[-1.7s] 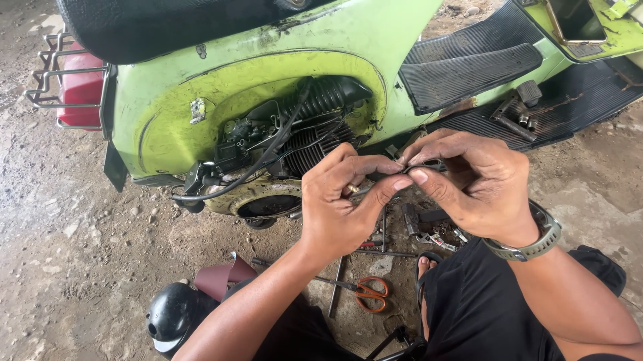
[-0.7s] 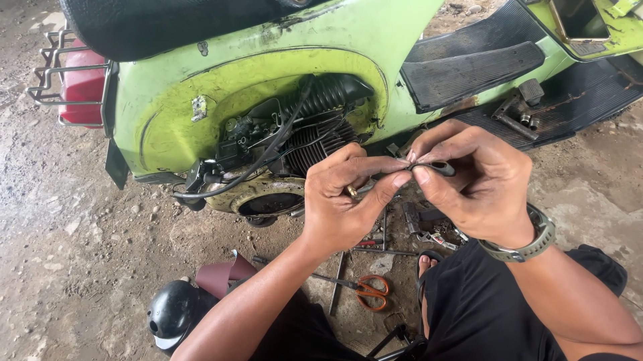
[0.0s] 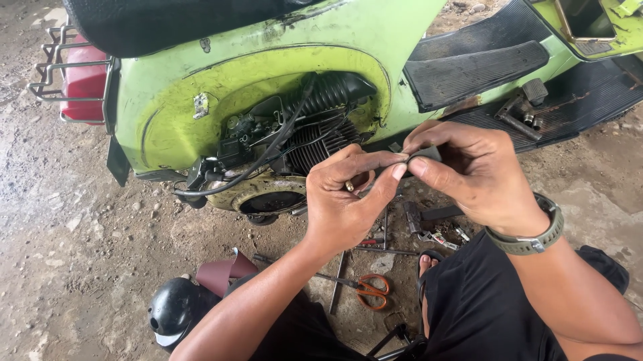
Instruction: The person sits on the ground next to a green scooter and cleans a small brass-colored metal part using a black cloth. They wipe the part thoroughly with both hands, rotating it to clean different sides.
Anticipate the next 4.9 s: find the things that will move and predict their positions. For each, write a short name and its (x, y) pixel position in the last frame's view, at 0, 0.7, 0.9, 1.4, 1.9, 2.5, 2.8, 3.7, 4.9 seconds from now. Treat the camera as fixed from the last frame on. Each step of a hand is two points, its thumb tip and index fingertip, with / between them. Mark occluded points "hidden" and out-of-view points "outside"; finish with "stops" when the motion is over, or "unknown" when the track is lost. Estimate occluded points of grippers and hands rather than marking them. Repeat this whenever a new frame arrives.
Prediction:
small brass part: (349, 186) (391, 153) (397, 155) (403, 158) (402, 160) (401, 157) (405, 159) (401, 155) (394, 152)
small black abrasive cloth: (424, 156) (438, 152) (436, 155) (436, 160) (433, 161) (426, 155) (429, 155) (431, 156) (422, 151)
left hand: (400, 174)/(399, 161) (389, 165)/(407, 141) (393, 170)/(405, 147) (398, 175)/(402, 161) (397, 174)/(398, 162) (396, 170)/(396, 157) (397, 171)/(400, 157) (397, 170)/(398, 158) (392, 168)/(388, 152)

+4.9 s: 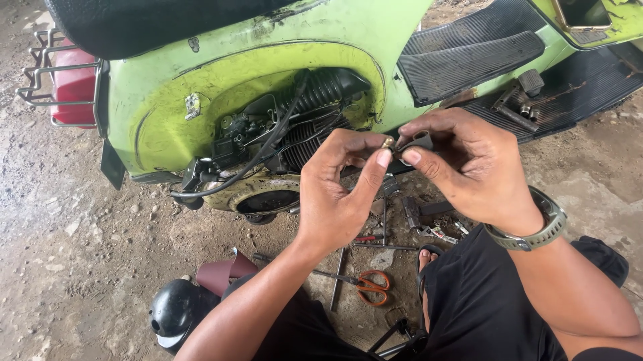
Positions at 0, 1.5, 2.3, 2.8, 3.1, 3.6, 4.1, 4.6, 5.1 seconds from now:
small brass part: (388, 144) (374, 179) (349, 150) (346, 150) (349, 157) (354, 152) (363, 163) (373, 175) hidden
small black abrasive cloth: (417, 142) (410, 156) (477, 79) (413, 138) (417, 139) (418, 144) (416, 143) (417, 149) (423, 146)
left hand: (387, 160)/(382, 144) (393, 164)/(380, 167) (387, 149)/(389, 147) (392, 149)/(390, 128) (396, 150)/(394, 138) (394, 152)/(395, 144) (392, 146)/(400, 139) (392, 150)/(399, 147) (398, 151)/(404, 149)
right hand: (409, 157)/(410, 133) (409, 138)/(401, 142) (464, 74)/(464, 71) (411, 150)/(413, 134) (415, 149)/(417, 136) (412, 152)/(414, 139) (404, 145)/(406, 136) (406, 152)/(415, 142) (414, 157)/(420, 148)

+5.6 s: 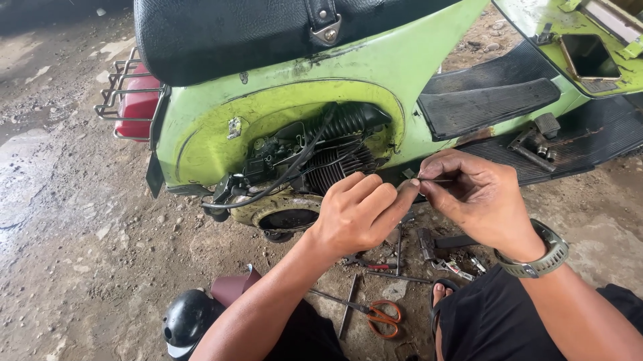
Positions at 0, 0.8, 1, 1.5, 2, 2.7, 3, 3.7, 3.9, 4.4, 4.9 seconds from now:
small brass part: hidden hidden hidden hidden (376, 198) hidden hidden (387, 198) (387, 198) (395, 183) (423, 196)
small black abrasive cloth: (430, 180) (421, 182) (419, 184) (419, 186) (425, 186) (426, 194) (426, 194) (430, 197) (425, 198) (455, 195) (437, 195)
left hand: (402, 186)/(414, 180) (401, 185)/(408, 178) (403, 188)/(406, 178) (407, 195)/(407, 184) (407, 197)/(409, 184) (413, 200)/(415, 190) (412, 197)/(413, 189) (409, 199)/(411, 198) (409, 198)/(412, 197) (391, 191)/(422, 174) (418, 212)/(420, 192)
right hand: (427, 190)/(428, 181) (422, 191)/(426, 182) (420, 194)/(427, 183) (423, 199)/(429, 190) (428, 198)/(427, 181) (431, 203)/(429, 188) (434, 203)/(432, 190) (429, 206)/(427, 188) (427, 205)/(427, 190) (439, 200)/(443, 191) (433, 201)/(443, 190)

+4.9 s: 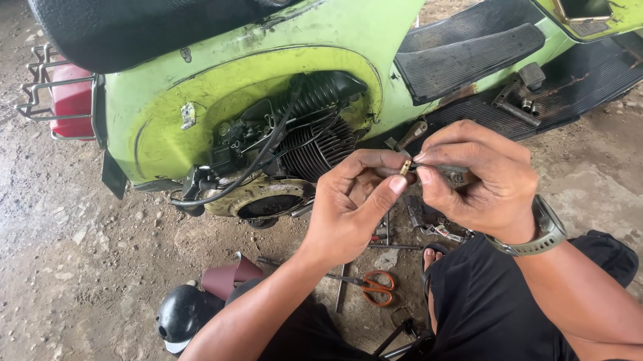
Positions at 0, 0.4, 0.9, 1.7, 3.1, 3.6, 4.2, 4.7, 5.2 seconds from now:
small brass part: (405, 167) (405, 172) (404, 171) (398, 165) (399, 163) (403, 167) (399, 167) (391, 161) (408, 183)
small black abrasive cloth: (420, 165) (419, 171) (416, 169) (410, 164) (408, 161) (423, 167) (410, 165) (431, 140) (428, 166)
left hand: (401, 187)/(402, 163) (401, 193)/(398, 169) (400, 191)/(396, 170) (396, 185)/(391, 166) (393, 180)/(393, 164) (398, 180)/(397, 163) (391, 179)/(392, 162) (384, 183)/(383, 159) (399, 207)/(400, 182)
right hand: (417, 172)/(426, 159) (413, 179)/(423, 165) (412, 174)/(421, 162) (410, 168)/(415, 162) (417, 165)/(411, 154) (410, 172)/(414, 166) (408, 166)/(412, 161) (431, 147)/(433, 130) (436, 165)/(443, 154)

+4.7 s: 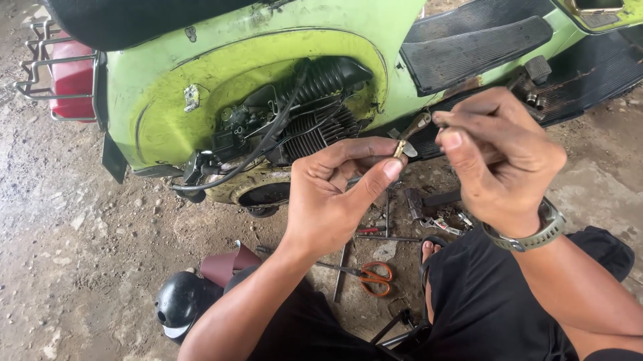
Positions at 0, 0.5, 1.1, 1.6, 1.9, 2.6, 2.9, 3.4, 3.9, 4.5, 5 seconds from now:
small brass part: (400, 149) (417, 172) (418, 157) (488, 293) (451, 228) (399, 139) (400, 138) (400, 140) (403, 143) (405, 145) (410, 147)
small black abrasive cloth: (442, 128) (439, 155) (446, 153) (437, 147) (431, 143) (418, 136) (416, 136) (415, 138) (415, 141) stops
left hand: (393, 172)/(392, 148) (407, 196)/(409, 171) (412, 182)/(410, 155) (467, 305)/(461, 294) (438, 301)/(451, 312) (394, 160)/(389, 137) (394, 160)/(391, 137) (395, 162)/(392, 141) (401, 165)/(394, 144) (400, 167)/(393, 147) (404, 162)/(401, 148)
right hand: (442, 135)/(444, 118) (446, 154)/(455, 143) (449, 166)/(449, 147) (481, 257)/(470, 243) (492, 301)/(473, 290) (421, 145)/(422, 130) (418, 144)/(421, 131) (420, 147)/(421, 138) (416, 151)/(419, 143) (417, 150)/(419, 144) (421, 148)/(423, 145)

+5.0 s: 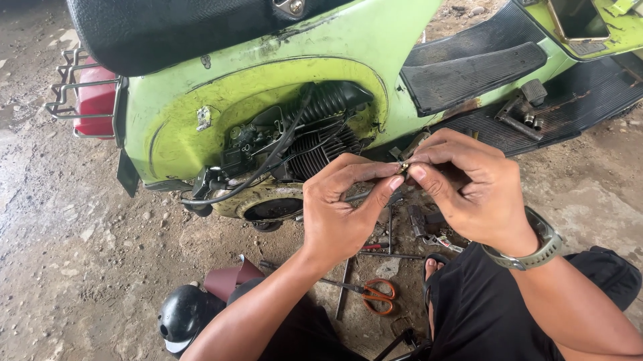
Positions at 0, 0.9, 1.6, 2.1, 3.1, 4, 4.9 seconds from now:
left hand: (399, 184)/(395, 170) (389, 188)/(386, 168) (389, 193)/(385, 170) (387, 187)/(390, 170) stops
right hand: (414, 170)/(416, 168) (419, 171)/(422, 160) (414, 177)/(417, 166) (414, 178)/(417, 166) (414, 179)/(424, 165) (412, 179)/(425, 159) (411, 171)/(426, 156)

